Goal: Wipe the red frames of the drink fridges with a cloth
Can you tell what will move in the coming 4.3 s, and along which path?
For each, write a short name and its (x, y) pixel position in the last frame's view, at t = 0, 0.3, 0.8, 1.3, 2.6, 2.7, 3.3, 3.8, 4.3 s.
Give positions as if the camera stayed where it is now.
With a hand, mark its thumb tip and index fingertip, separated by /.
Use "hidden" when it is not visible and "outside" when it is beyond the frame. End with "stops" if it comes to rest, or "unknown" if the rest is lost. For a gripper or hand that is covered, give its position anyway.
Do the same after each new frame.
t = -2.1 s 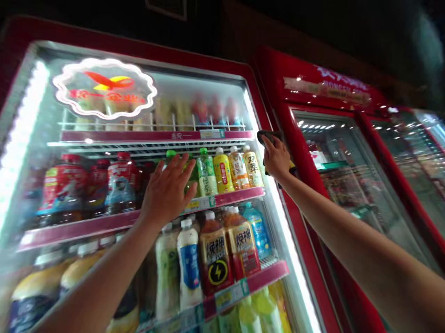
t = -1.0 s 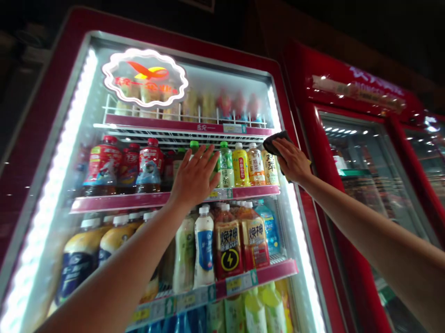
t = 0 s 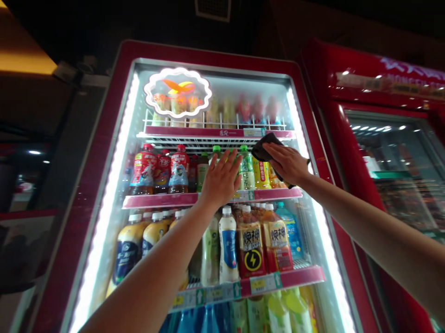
dark grey and yellow cleaning cloth: (268, 150) (261, 138) (257, 140) (243, 138) (166, 154) (179, 151) (172, 144) (131, 151) (110, 150)
left hand: (240, 175)/(245, 156) (239, 176)/(242, 155) (188, 186)/(195, 163) (185, 193)/(186, 167) (128, 240)/(138, 213) (128, 241)/(139, 214) (127, 243)/(138, 215) (127, 246)/(138, 216) (129, 247)/(129, 214)
right hand: (269, 160)/(261, 143) (253, 140)/(249, 125) (248, 142)/(243, 128) (235, 141)/(231, 127) (164, 167)/(148, 156) (174, 160)/(163, 148) (163, 150)/(155, 139) (123, 161)/(107, 153) (95, 161)/(81, 156)

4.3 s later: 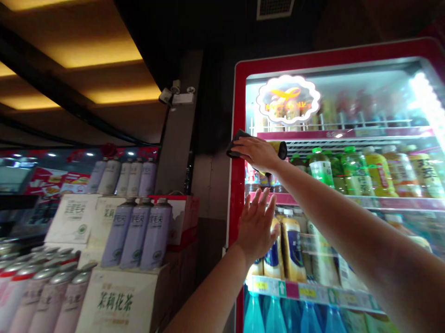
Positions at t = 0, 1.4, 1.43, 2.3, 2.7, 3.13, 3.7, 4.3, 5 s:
dark grey and yellow cleaning cloth: (249, 146) (260, 164) (262, 164) (369, 161) (316, 155) (370, 170) (384, 161) (415, 168) (418, 159)
left hand: (276, 224)/(277, 198) (266, 209)/(255, 185) (266, 209)/(256, 184) (274, 212)/(268, 190) (291, 213)/(289, 187) (322, 211)/(318, 184) (348, 191)/(344, 164) (349, 190)/(348, 163) (349, 189)/(355, 162)
right hand: (240, 155)/(229, 151) (257, 175)/(243, 168) (261, 174)/(247, 167) (356, 160)/(355, 143) (309, 162)/(296, 150) (360, 178)/(343, 162) (369, 167)/(359, 149) (401, 172)/(390, 153) (408, 165)/(393, 148)

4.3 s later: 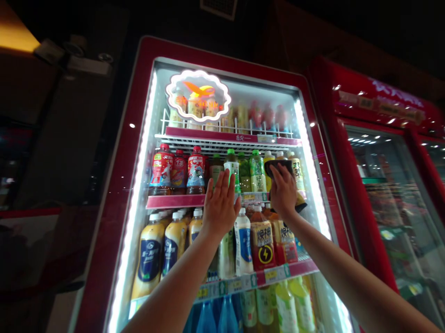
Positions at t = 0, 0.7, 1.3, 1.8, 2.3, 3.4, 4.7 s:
dark grey and yellow cleaning cloth: (282, 177) (285, 169) (294, 173) (304, 175) (329, 182) (304, 182) (264, 160)
left hand: (238, 197)/(235, 173) (238, 196)/(237, 172) (240, 197)/(240, 173) (242, 196)/(242, 173) (243, 195)/(241, 172) (242, 197)/(240, 174) (193, 222)/(206, 196)
right hand: (275, 180)/(270, 164) (280, 173)/(274, 160) (289, 177)/(281, 163) (298, 179)/(290, 164) (324, 182)/(317, 168) (300, 192)/(288, 185) (256, 166)/(249, 153)

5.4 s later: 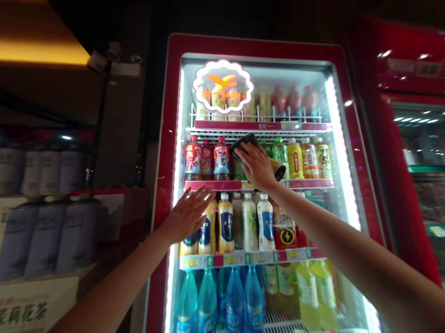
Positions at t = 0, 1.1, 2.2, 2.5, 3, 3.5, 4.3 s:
dark grey and yellow cleaning cloth: (251, 153) (213, 148) (167, 156) (175, 146) (200, 147) (234, 152) (249, 155)
left hand: (207, 216)/(216, 195) (201, 211)/(200, 187) (178, 216)/(169, 192) (177, 218)/(167, 190) (177, 216)/(165, 189) (181, 216)/(177, 188) (220, 205)/(216, 179)
right hand: (244, 163)/(234, 150) (203, 156)/(196, 145) (165, 165)/(148, 163) (172, 154)/(155, 151) (193, 157)/(181, 149) (224, 159)/(217, 147) (244, 163)/(235, 151)

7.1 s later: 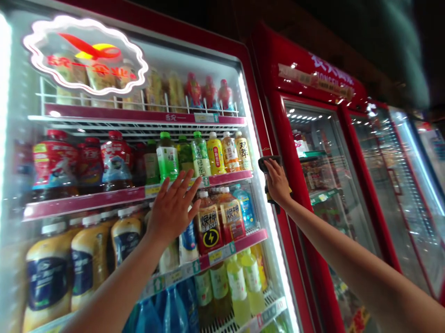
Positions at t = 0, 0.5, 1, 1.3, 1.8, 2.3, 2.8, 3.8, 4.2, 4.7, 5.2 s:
dark grey and yellow cleaning cloth: (273, 173) (275, 176) (266, 172) (243, 159) (230, 157) (224, 159) (216, 164) (184, 179) (157, 203) (118, 222) (68, 241)
left hand: (200, 201)/(203, 177) (200, 200)/(204, 177) (200, 201)/(202, 178) (199, 203)/(202, 179) (199, 204)/(202, 180) (198, 205)/(188, 177) (134, 242)/(129, 210) (117, 259)/(102, 227) (78, 287)/(80, 246) outside/(17, 272) outside
right hand: (268, 172)/(263, 159) (271, 178)/(264, 165) (257, 180)/(248, 169) (238, 164)/(230, 150) (225, 161)/(217, 149) (218, 164)/(209, 150) (209, 171)/(199, 157) (178, 190)/(163, 177) (156, 218)/(130, 210) (115, 241)/(80, 238) (63, 261)/(7, 269)

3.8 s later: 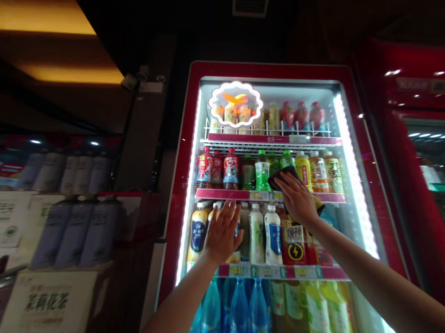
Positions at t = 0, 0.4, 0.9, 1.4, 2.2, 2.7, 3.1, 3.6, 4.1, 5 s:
dark grey and yellow cleaning cloth: (289, 184) (270, 198) (248, 204) (225, 208) (203, 184) (189, 197) (190, 182) (220, 193) (249, 202) (313, 192)
left hand: (243, 229)/(241, 205) (230, 236)/(234, 212) (200, 236)/(209, 216) (188, 243)/(196, 224) (179, 257)/(181, 231) (178, 258)/(177, 232) (178, 258)/(177, 231) (179, 256)/(175, 232) (180, 252)/(177, 229) (253, 234)/(254, 209)
right hand: (282, 191)/(272, 179) (267, 209)/(253, 198) (245, 216)/(230, 208) (222, 218)/(206, 213) (197, 195)/(183, 189) (184, 206)/(169, 204) (186, 193)/(172, 189) (211, 204)/(201, 190) (240, 212)/(235, 193) (306, 195)/(300, 178)

